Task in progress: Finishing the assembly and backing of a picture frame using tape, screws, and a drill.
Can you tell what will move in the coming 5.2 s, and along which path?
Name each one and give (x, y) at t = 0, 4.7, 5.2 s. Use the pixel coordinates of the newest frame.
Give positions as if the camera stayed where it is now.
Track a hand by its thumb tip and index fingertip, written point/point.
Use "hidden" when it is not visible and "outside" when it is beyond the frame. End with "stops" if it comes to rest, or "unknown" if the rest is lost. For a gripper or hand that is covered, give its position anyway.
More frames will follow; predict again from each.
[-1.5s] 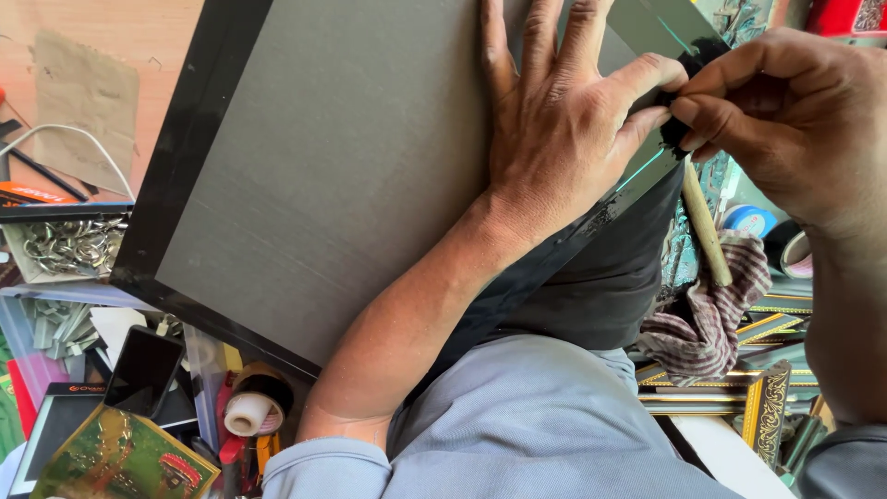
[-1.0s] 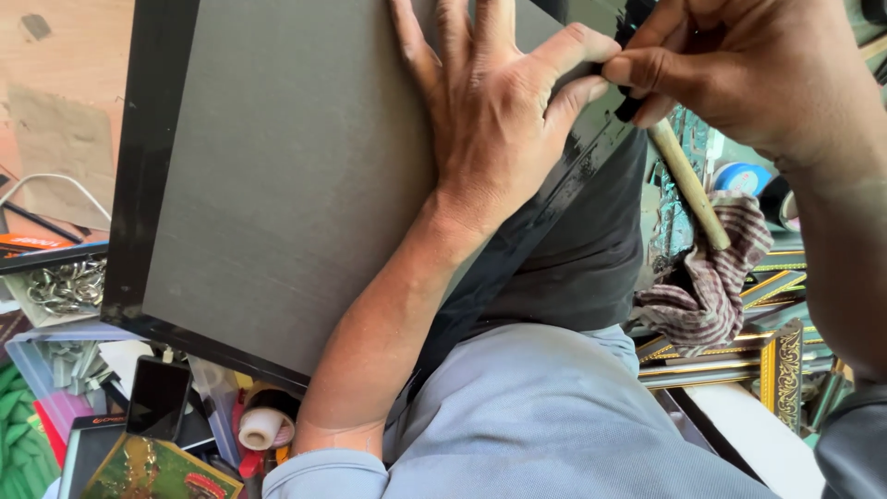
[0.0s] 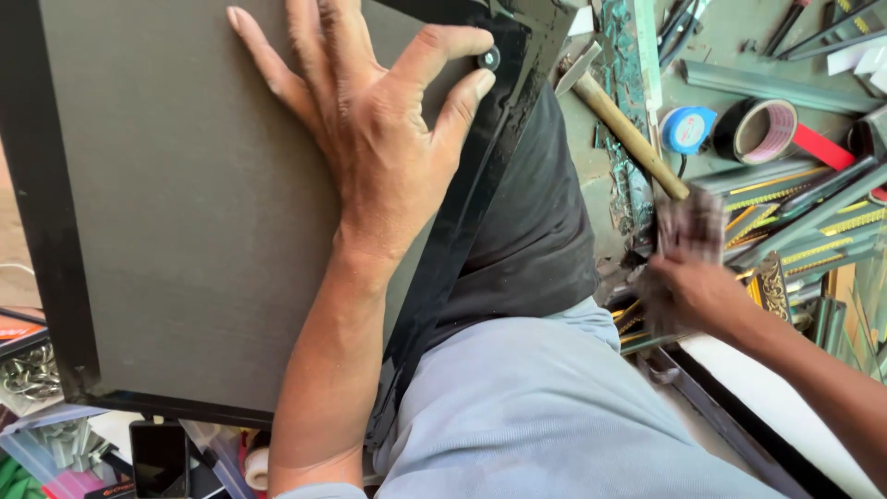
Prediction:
black picture frame with grey backing: (243, 180) (250, 208) (249, 208)
small black rubber foot with screw: (489, 58) (473, 84) (479, 85)
left hand: (487, 72)/(473, 41) (482, 60)/(481, 64) (485, 62)/(486, 66)

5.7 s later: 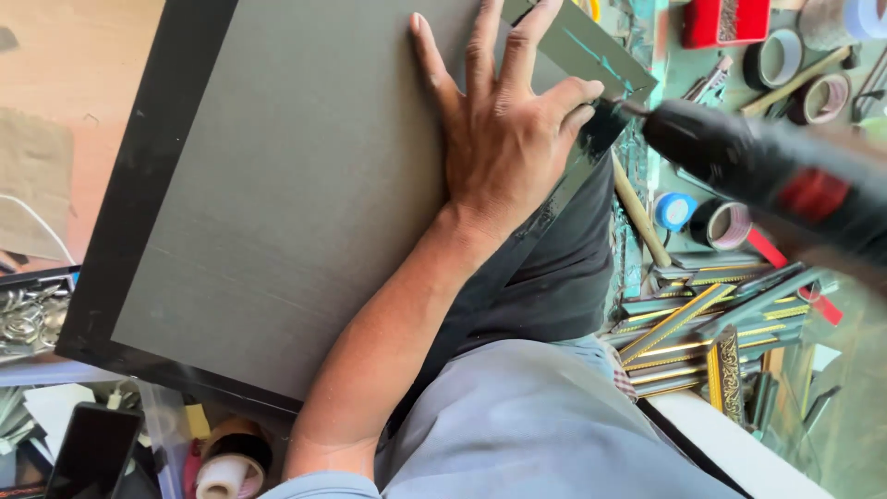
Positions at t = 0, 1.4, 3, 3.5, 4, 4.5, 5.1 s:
black picture frame with grey backing: (346, 159) (390, 205) (460, 224) (455, 234) (433, 236) (443, 218) (451, 208)
cordless drill: (769, 169) (673, 316) stops
long steel ruler: hidden (704, 20) hidden (449, 133) (491, 117) (507, 106) (491, 98)
small black rubber foot with screw: (599, 101) hidden (656, 299) stops
left hand: (590, 116)/(593, 96) (621, 309)/(617, 306) (30, 197)/(19, 134) (99, 201)/(91, 143) (115, 215)/(102, 174) (129, 200)/(110, 170) (153, 166)/(135, 132)
right hand: (803, 202)/(843, 181) (688, 142)/(702, 142) unknown

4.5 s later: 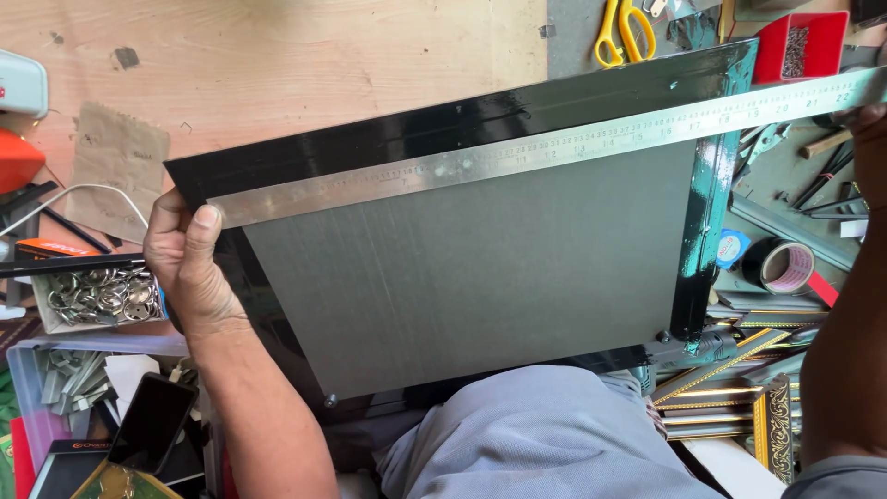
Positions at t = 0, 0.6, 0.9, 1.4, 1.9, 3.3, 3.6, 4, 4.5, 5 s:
black picture frame with grey backing: (478, 249) (498, 239) (510, 238) (513, 236) (509, 238) (505, 239) (501, 236) (516, 249) (479, 224) (480, 228)
long steel ruler: (547, 150) (535, 150) (512, 162) (498, 165) (506, 157) (514, 145) (525, 149) (579, 156) (529, 113) (517, 113)
thin black marking tool: hidden hidden (548, 198) (542, 186) (551, 178) (562, 156) (561, 162) (807, 190) (742, 184) (723, 164)
left hand: (213, 211)/(200, 183) (238, 186)/(226, 154) (240, 188)/(231, 158) (248, 187)/(239, 158) (251, 182)/(243, 153) (263, 173)/(251, 144) (259, 180)/(248, 151) (236, 187)/(222, 148) (221, 176)/(210, 137) (217, 180)/(208, 143)
right hand: (852, 89)/(837, 93) (625, 158)/(636, 147) (528, 153)/(558, 158) (517, 136)/(542, 141) (526, 125)/(546, 134) (543, 97)/(567, 124) (561, 107)/(579, 112) (861, 173)/(821, 177) (733, 226)/(752, 208) (701, 203)/(726, 190)

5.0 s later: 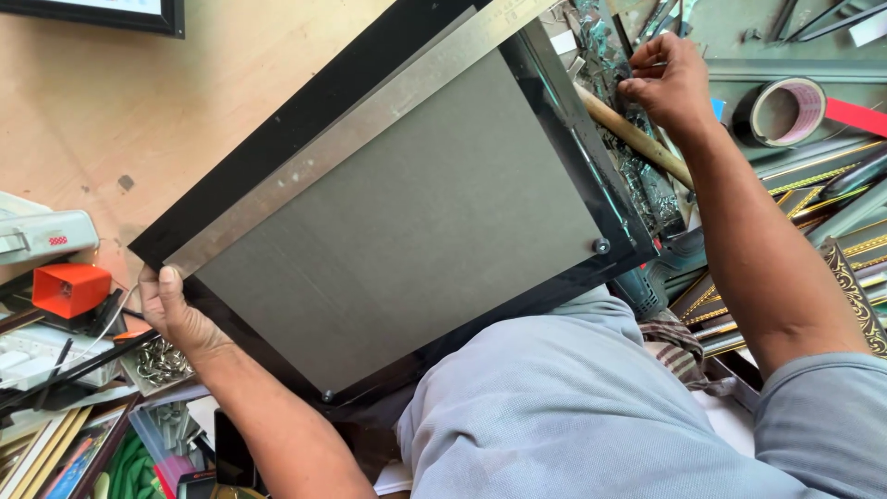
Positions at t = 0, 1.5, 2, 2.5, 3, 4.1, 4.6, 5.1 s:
black picture frame with grey backing: (402, 215) (414, 216) (389, 187) stops
long steel ruler: (388, 105) (352, 142) (570, 113) (752, 90) outside outside stops
metal ring hanger: hidden hidden hidden hidden hidden (186, 281) (283, 270) (461, 236)
left hand: (169, 270)/(159, 247) (152, 296)/(139, 272) (98, 364)/(87, 355) (165, 351)/(133, 351) (178, 350)/(167, 352) (155, 292)/(171, 290) (259, 268)/(275, 270) (448, 253)/(447, 233)

